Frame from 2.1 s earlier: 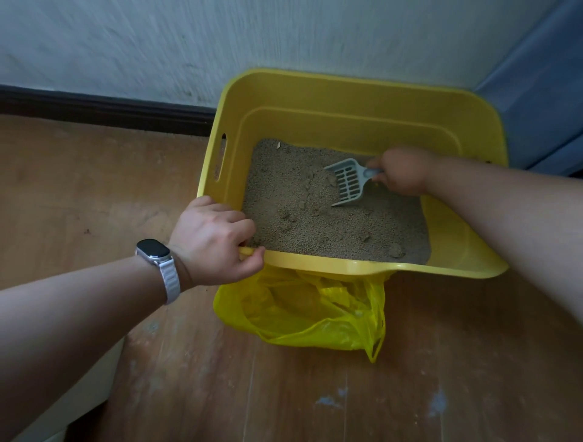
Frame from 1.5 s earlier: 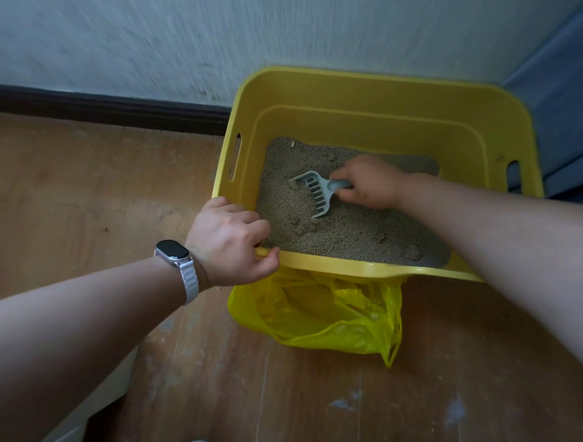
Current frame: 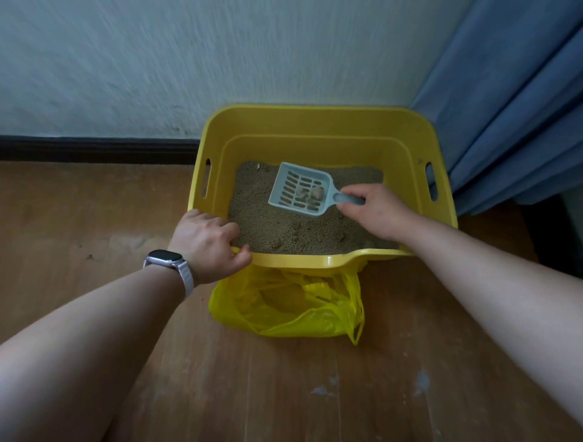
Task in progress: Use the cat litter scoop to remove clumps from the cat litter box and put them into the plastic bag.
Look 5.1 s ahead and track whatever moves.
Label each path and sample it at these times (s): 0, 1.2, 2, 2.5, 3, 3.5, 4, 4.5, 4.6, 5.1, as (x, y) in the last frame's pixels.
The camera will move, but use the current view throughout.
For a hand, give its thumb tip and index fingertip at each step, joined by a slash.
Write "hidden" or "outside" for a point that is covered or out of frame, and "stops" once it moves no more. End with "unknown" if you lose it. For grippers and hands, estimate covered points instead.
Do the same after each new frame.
light blue slotted litter scoop: (312, 191) (293, 270) (372, 199) (380, 209) (375, 223) (344, 236) (319, 230) (298, 234) (293, 234) (274, 231)
right hand: (338, 201)/(333, 198) (340, 268)/(332, 259) (399, 187)/(396, 184) (394, 191)/(404, 191) (394, 219)/(408, 220) (361, 238)/(366, 240) (334, 229)/(343, 231) (310, 239)/(316, 239) (304, 237)/(306, 238) (282, 237)/(281, 234)

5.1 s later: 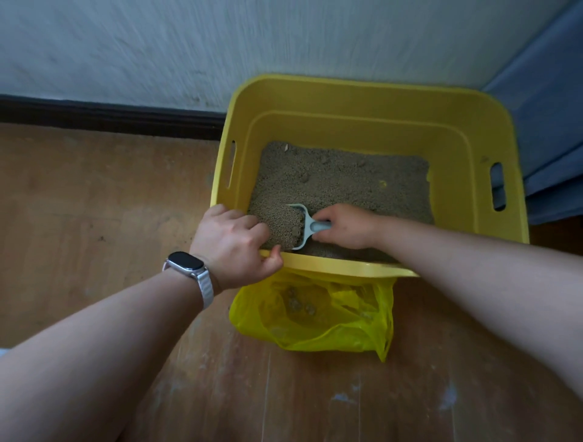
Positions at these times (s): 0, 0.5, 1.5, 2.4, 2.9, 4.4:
light blue slotted litter scoop: (303, 226) (306, 208) (356, 185) (358, 233) (332, 298) (396, 173)
right hand: (312, 234)/(311, 229) (328, 223)/(324, 220) (378, 206)/(373, 206) (392, 264)/(393, 261) (374, 326)/(369, 306) (433, 171)/(435, 179)

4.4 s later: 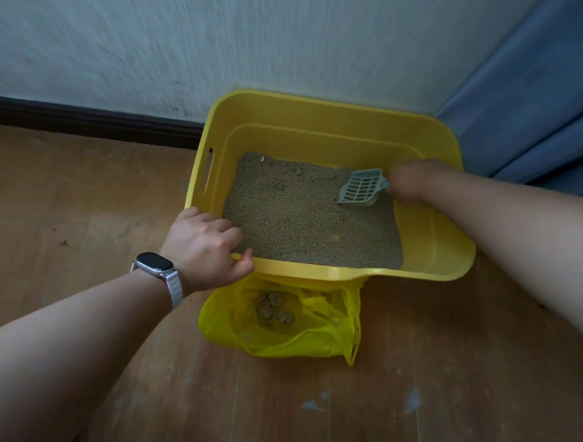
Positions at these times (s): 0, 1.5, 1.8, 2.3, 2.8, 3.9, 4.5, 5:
light blue slotted litter scoop: (364, 186) (270, 171) (299, 166) (338, 180) (341, 187) (292, 294) (363, 212) (314, 261)
right hand: (396, 185)/(398, 192) (291, 180)/(285, 180) (321, 184)/(318, 172) (362, 205)/(358, 195) (371, 212)/(366, 205) (349, 301)/(339, 289) (392, 219)/(390, 204) (366, 261)/(364, 253)

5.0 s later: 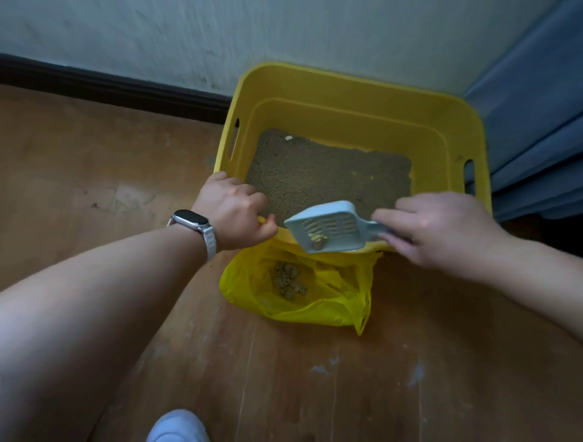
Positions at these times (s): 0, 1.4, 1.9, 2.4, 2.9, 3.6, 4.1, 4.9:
light blue slotted litter scoop: (334, 228) (400, 186) (380, 192) (309, 190) (293, 194) (342, 156) (345, 158) (355, 164)
right hand: (385, 230)/(383, 223) (427, 186)/(427, 179) (401, 185)/(412, 188) (318, 190)/(328, 193) (303, 198)/(299, 192) (362, 180)/(357, 168) (365, 179)/(358, 174) (371, 185)/(366, 182)

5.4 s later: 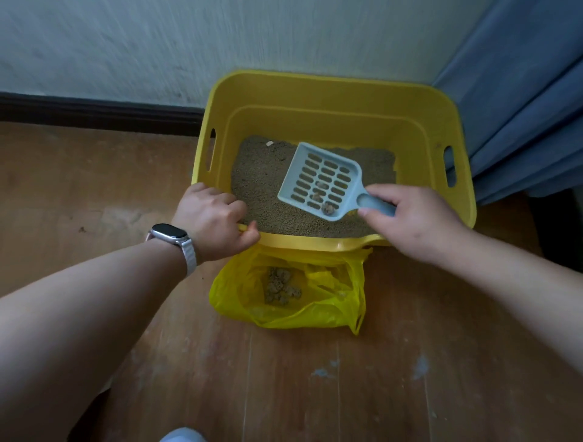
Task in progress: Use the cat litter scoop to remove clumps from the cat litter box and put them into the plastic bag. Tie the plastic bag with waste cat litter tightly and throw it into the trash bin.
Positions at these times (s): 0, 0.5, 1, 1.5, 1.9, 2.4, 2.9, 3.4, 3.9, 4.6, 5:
light blue slotted litter scoop: (332, 186) (294, 271) (302, 266) (316, 188) (310, 198) stops
yellow plastic bag: (291, 288) (291, 288) (291, 288) (291, 288) (291, 288) (291, 288) (291, 288) (291, 288) (303, 296) (428, 300) outside
left hand: (255, 218)/(229, 224) (254, 220)/(229, 223) (255, 218)/(230, 224) (256, 215)/(231, 221) (255, 215)/(229, 222) (255, 215)/(231, 221) (259, 224)/(233, 224) (240, 271)/(221, 253) (243, 275)/(227, 279) (374, 241)/(332, 278) outside
right hand: (361, 206)/(357, 195) (347, 290)/(336, 276) (345, 283)/(341, 274) (341, 205)/(350, 212) (327, 211)/(333, 210) (313, 221)/(329, 216) (350, 238)/(357, 242) (362, 289)/(372, 276) (362, 306)/(369, 317) (507, 254)/(524, 272) outside

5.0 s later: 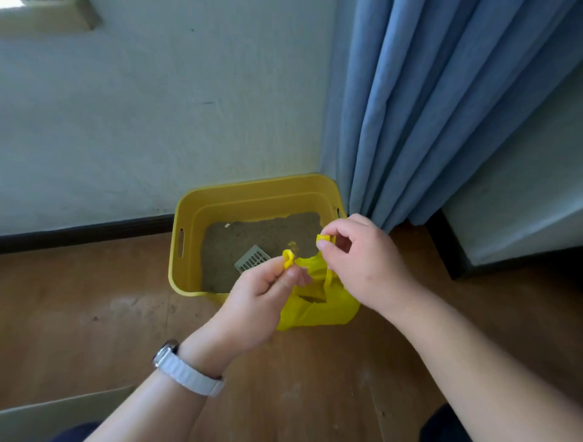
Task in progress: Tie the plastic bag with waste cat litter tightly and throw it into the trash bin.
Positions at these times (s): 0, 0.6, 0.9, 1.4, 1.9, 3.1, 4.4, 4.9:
yellow plastic bag: (317, 293) (297, 328) (292, 333) (308, 313) (313, 320) (286, 302) (328, 268) (342, 261)
left hand: (298, 267)/(309, 285) (304, 291)/(293, 310) (301, 284)/(313, 297) (300, 280)/(300, 299) (293, 289)/(291, 282) (273, 267)/(287, 267) (326, 211)/(329, 211) (341, 201)/(343, 201)
right hand: (320, 240)/(320, 244) (302, 278)/(296, 276) (299, 297)/(286, 297) (313, 244)/(308, 244) (295, 284)/(291, 290) (300, 260)/(304, 273) (326, 217)/(327, 223) (353, 200)/(349, 195)

